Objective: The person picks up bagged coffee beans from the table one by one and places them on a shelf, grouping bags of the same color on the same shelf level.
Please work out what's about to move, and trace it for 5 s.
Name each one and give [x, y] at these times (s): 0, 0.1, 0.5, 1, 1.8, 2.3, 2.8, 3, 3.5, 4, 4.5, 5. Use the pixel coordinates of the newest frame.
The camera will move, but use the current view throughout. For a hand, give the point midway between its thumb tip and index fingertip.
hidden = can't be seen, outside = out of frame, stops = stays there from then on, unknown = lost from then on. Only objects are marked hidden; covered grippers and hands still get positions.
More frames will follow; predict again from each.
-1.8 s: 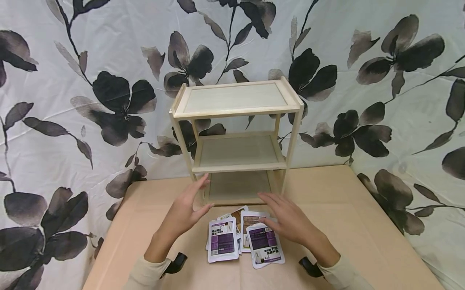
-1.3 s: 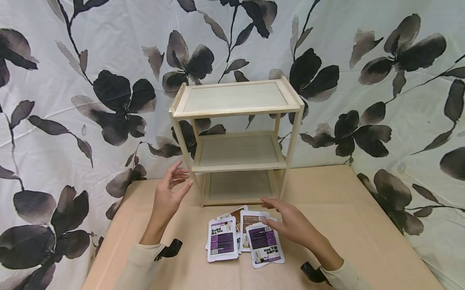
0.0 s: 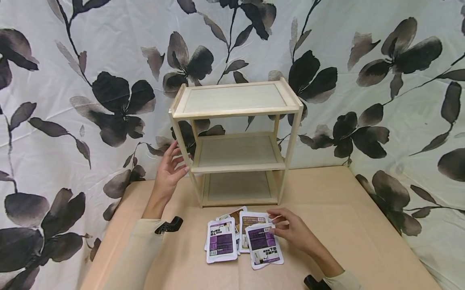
purple and white coffee bags: [263, 244] [263, 244] [263, 245] [263, 244] [264, 243] [265, 242] [264, 245] [265, 249] [265, 248] [264, 236] [262, 226] [260, 218]
right hand: [274, 221] [275, 222] [276, 225] [274, 232] [276, 235] [277, 227] [274, 238] [274, 242] [275, 242] [276, 232] [274, 223] [275, 211]

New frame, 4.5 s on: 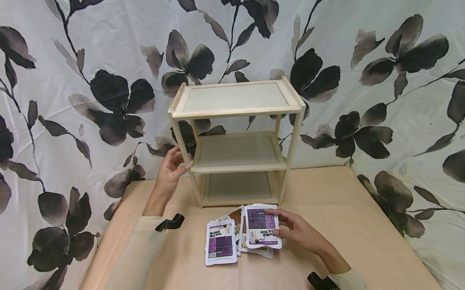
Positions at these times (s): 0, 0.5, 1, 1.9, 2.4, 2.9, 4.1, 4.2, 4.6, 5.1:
purple and white coffee bags: [262, 226] [260, 217] [262, 205] [263, 172] [263, 156] [265, 142] [268, 90] [268, 87] [266, 84] [263, 86]
right hand: [275, 223] [276, 211] [279, 200] [283, 166] [283, 150] [286, 135] [288, 82] [288, 80] [285, 75] [280, 77]

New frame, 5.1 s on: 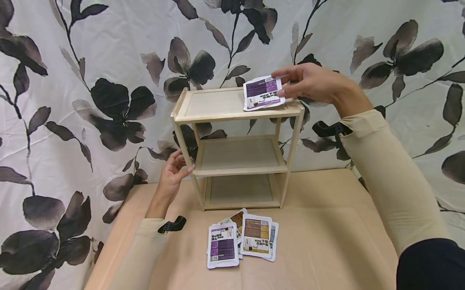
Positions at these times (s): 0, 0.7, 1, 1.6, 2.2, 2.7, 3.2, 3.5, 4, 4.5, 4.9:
right hand: [281, 84] [287, 80] [291, 78] [293, 97] [284, 131] [274, 155] [267, 170] [264, 180] [259, 190] [253, 201] [250, 205]

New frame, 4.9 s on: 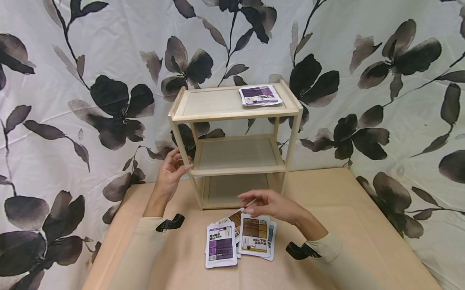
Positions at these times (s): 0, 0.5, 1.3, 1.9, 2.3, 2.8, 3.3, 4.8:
purple and white coffee bag: [221, 245] [221, 245] [221, 245] [219, 246] [214, 250] [212, 252] [209, 251] [219, 252]
right hand: [249, 205] [244, 209] [237, 231] [237, 234] [235, 239] [232, 247] [231, 255] [235, 243]

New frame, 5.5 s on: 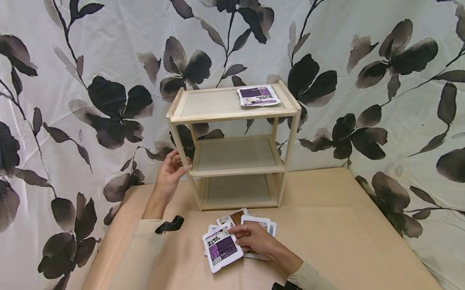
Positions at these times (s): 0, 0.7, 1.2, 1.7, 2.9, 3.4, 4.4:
purple and white coffee bag: [222, 247] [223, 239] [221, 239] [223, 238] [233, 225] [235, 217] [235, 199]
right hand: [237, 238] [238, 233] [234, 233] [232, 229] [244, 218] [248, 209] [249, 190]

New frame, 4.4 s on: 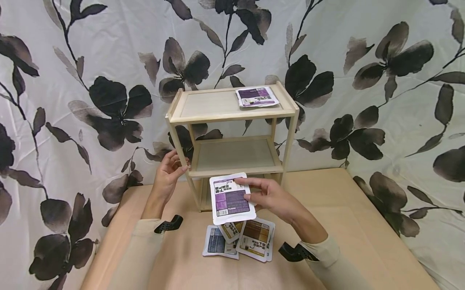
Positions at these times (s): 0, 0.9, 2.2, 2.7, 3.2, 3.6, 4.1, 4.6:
purple and white coffee bag: [232, 198] [228, 180] [219, 142] [214, 119] [215, 104] [214, 95] [212, 100] [229, 113]
right hand: [246, 190] [245, 171] [236, 128] [232, 108] [232, 94] [232, 83] [230, 80] [229, 80]

